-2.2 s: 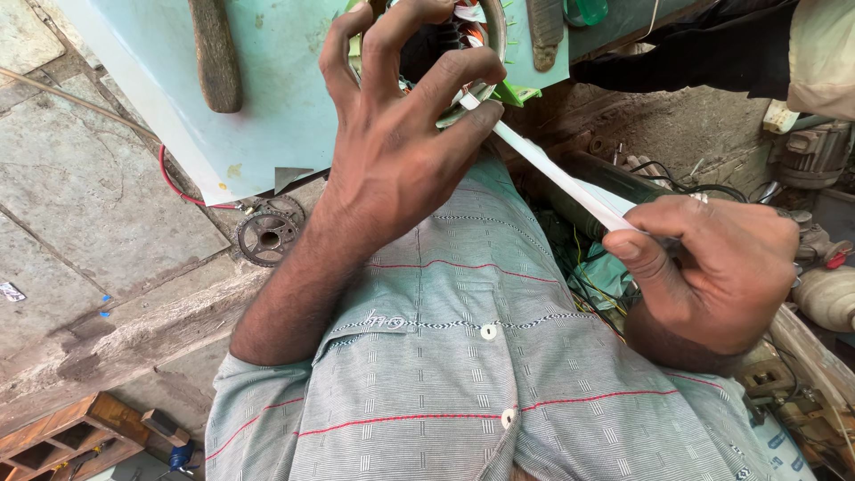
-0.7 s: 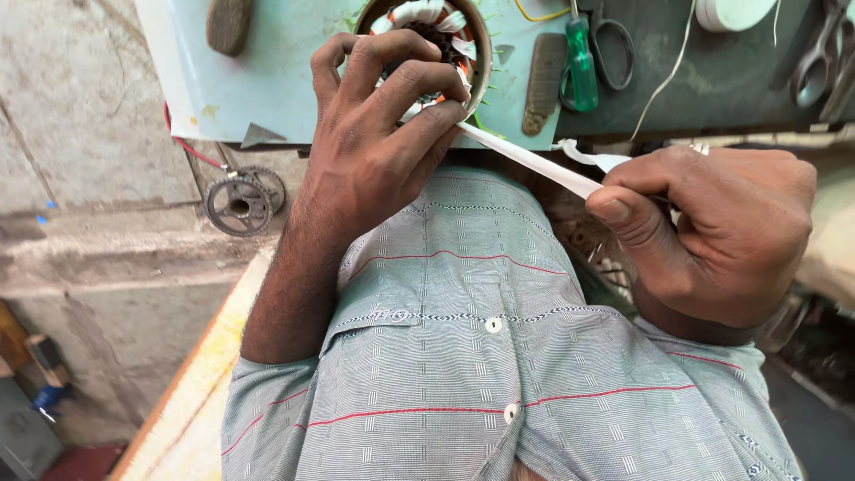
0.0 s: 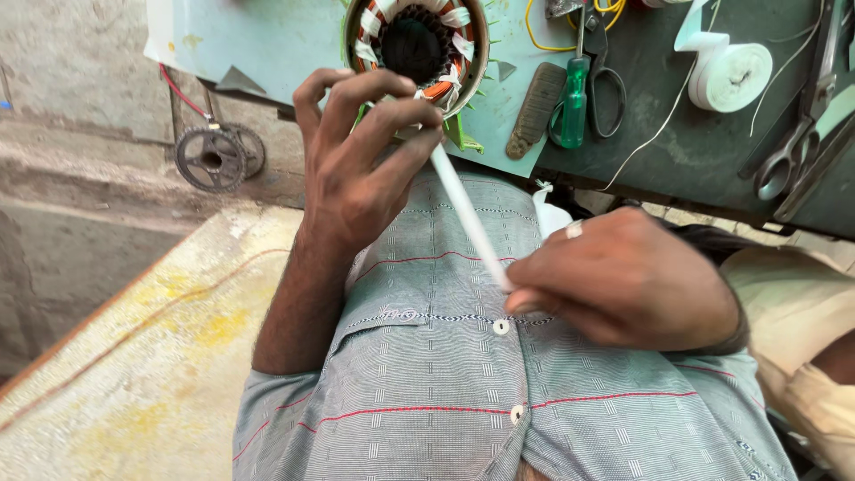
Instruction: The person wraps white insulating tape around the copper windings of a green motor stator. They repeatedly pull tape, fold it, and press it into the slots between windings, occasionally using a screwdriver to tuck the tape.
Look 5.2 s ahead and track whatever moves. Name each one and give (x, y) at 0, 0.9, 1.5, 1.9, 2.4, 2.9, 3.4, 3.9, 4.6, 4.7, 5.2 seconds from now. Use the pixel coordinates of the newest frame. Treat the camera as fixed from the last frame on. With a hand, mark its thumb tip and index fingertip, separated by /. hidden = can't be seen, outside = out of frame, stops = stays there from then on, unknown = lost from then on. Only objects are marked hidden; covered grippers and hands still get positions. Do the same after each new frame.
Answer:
green motor stator: (417, 56) (451, 47) stops
strip of white insulating tape: (470, 220) (452, 207) (423, 193) (431, 201) (440, 198) (462, 203) (433, 193) (425, 182) (425, 192) (426, 195) (474, 173)
left hand: (442, 136)/(438, 134) (452, 217)/(455, 199) (378, 230)/(391, 227) (448, 271)/(416, 236) (461, 268)/(423, 228) (462, 264)/(430, 199) (380, 264)/(387, 236) (366, 254)/(353, 237) (408, 265)/(396, 265) (414, 268)/(404, 263) (459, 142)/(476, 105)
right hand: (520, 313)/(517, 284) (441, 166)/(437, 145) (451, 139)/(434, 134) (440, 137)/(424, 132) (446, 169)/(437, 157) (456, 161)/(459, 149) (423, 199)/(435, 198) (407, 173)/(426, 173) (430, 190)/(422, 183) (433, 184)/(426, 182) (475, 184)/(474, 191)

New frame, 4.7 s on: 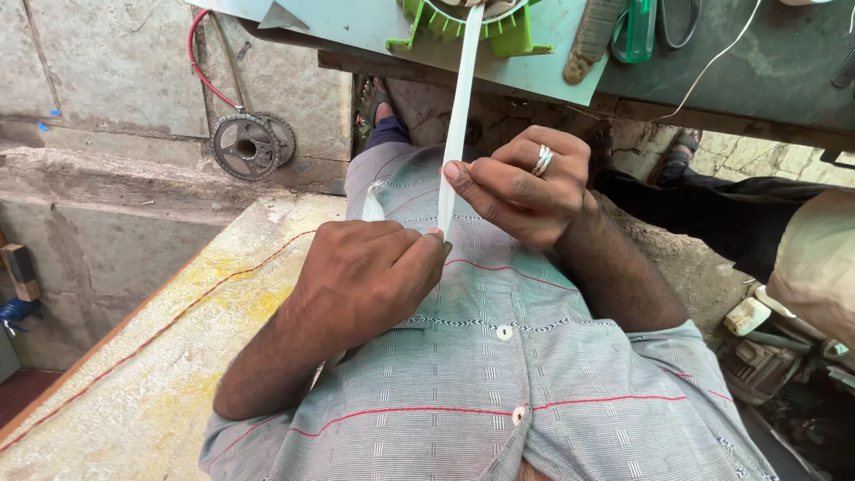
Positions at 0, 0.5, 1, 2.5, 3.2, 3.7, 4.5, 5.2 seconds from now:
green motor stator: (470, 19) (470, 19) (470, 19) (543, 26) (548, 14) outside (514, 18) outside
strip of white insulating tape: (449, 180) (498, 151) (508, 92) (531, 127) (534, 122) (578, 113) outside outside
left hand: (440, 260)/(428, 256) (481, 117)/(496, 72) (493, 133)/(514, 117) (530, 78)/(549, 59) (514, 111)/(553, 57) (516, 47)/(521, 34) (495, 48)/(521, 23) (552, 31)/(576, 1)
right hand: (456, 167)/(447, 166) (500, 164)/(498, 173) (510, 93)/(499, 65) (548, 114)/(546, 106) (515, 146)/(536, 139) (696, 197)/(657, 167) outside (601, 25)/outside

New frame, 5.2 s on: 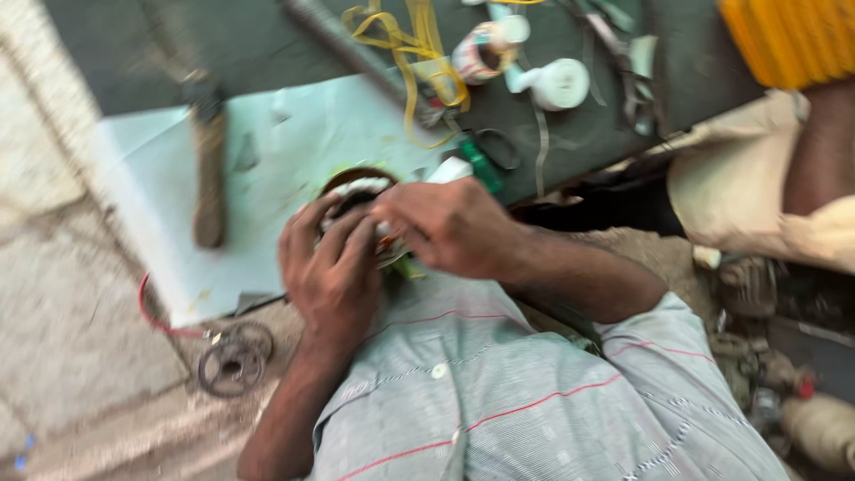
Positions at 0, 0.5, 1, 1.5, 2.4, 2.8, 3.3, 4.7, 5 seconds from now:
green motor stator: (361, 214) (357, 218) (333, 220) (329, 221) (341, 219) (339, 221) (335, 211) (360, 227) (361, 240)
strip of white insulating tape: (448, 171) (435, 191) (390, 211) (376, 266) (378, 260) (370, 256) (373, 252) (466, 309) (411, 250)
left hand: (374, 230)/(375, 214) (356, 234)/(355, 221) (368, 261)/(363, 251) (365, 285)/(365, 273) (354, 270)/(361, 276) (352, 269)/(360, 284) (356, 264)/(356, 263) (370, 247)/(357, 236) (383, 251)/(364, 249)
right hand: (393, 222)/(380, 203) (456, 200)/(457, 183) (434, 171)/(432, 155) (404, 205)/(389, 189) (404, 224)/(387, 209) (380, 225)/(364, 214) (390, 220)/(356, 212) (494, 271)/(481, 245) (454, 246)/(452, 197)

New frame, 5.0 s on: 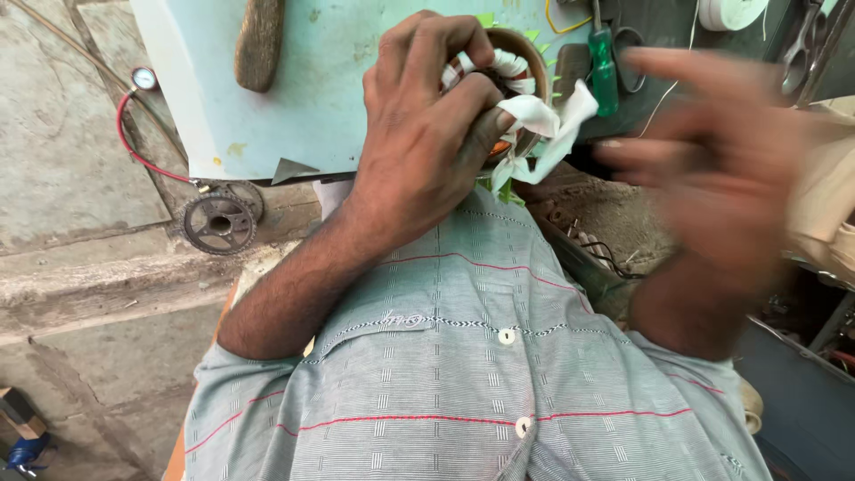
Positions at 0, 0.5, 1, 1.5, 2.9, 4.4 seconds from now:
green motor stator: (492, 96) (502, 111) (501, 87) (514, 76) (514, 102) (532, 92)
strip of white insulating tape: (550, 131) (520, 77) (517, 48) (529, 43) (522, 62) (556, 92)
left hand: (512, 120)/(491, 110) (506, 132)/(490, 128) (509, 114)/(485, 105) (520, 101)/(494, 98) (504, 104)/(501, 105) (511, 120)/(535, 82)
right hand: (611, 145)/(633, 80) (590, 94)/(619, 29) (531, 143)/outside (525, 142)/outside (589, 20)/(603, 6) (536, 159)/(557, 148)

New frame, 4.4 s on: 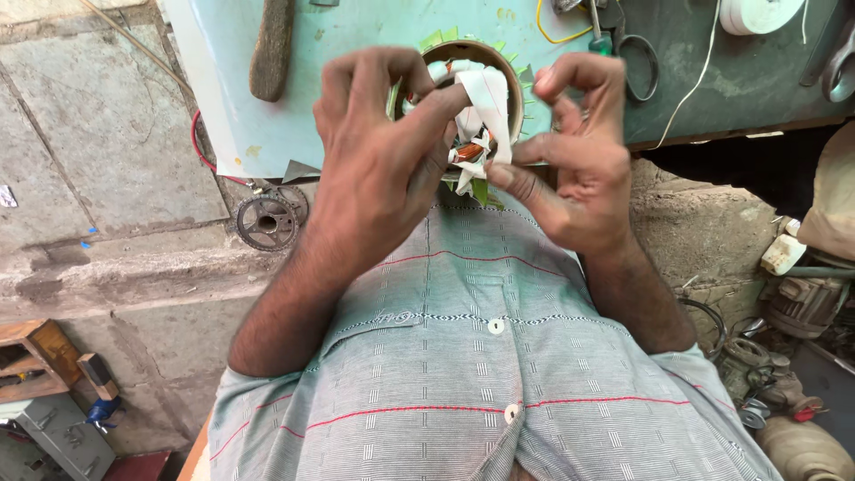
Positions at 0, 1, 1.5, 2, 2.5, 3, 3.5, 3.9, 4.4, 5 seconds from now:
strip of white insulating tape: (489, 104) (462, 61) (462, 68) (477, 80) (479, 87) (501, 224) (465, 141) (454, 130) (464, 133) (483, 160)
left hand: (447, 134)/(461, 98) (473, 136)/(475, 119) (469, 143)/(475, 133) (452, 160)/(465, 152) (442, 162)/(457, 154) (457, 120)/(457, 113) (461, 105)/(454, 87) (448, 112)/(447, 73) (451, 161)/(455, 130) (466, 166)/(464, 144)
right hand: (481, 170)/(503, 157) (481, 66)/(491, 54) (482, 45)/(486, 9) (525, 37)/(500, 41) (502, 35)/(503, 37) (517, 277)/(541, 270) (459, 158)/(476, 127) (436, 165)/(453, 140) (453, 130)/(476, 124) (501, 172)/(494, 156)

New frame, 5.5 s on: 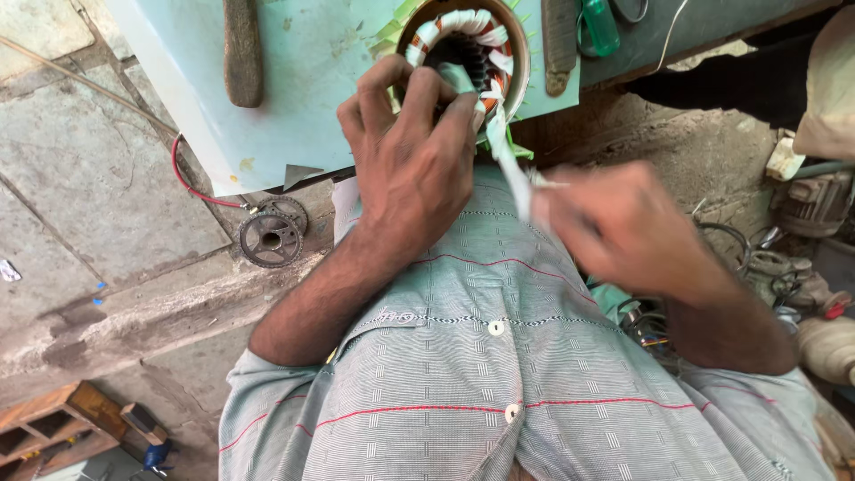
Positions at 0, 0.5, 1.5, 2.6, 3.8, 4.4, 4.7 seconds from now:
green motor stator: (461, 61) (447, 58) (436, 60) (367, 71) (369, 77) (381, 52) (383, 42)
strip of white insulating tape: (508, 160) (600, 220) (649, 222) (421, 158) (451, 190) (444, 176) (439, 171)
left hand: (460, 127)/(463, 108) (456, 129)/(489, 97) (480, 141)/(514, 95) (448, 199)/(435, 205) (429, 207)/(430, 195) (418, 200)/(412, 196) (415, 193)/(415, 190)
right hand: (525, 213)/(519, 211) (662, 311)/(677, 293) (739, 369)/(729, 337) (433, 145)/(411, 154) (480, 143)/(415, 5) (473, 127)/(436, 22) (468, 118)/(429, 12)

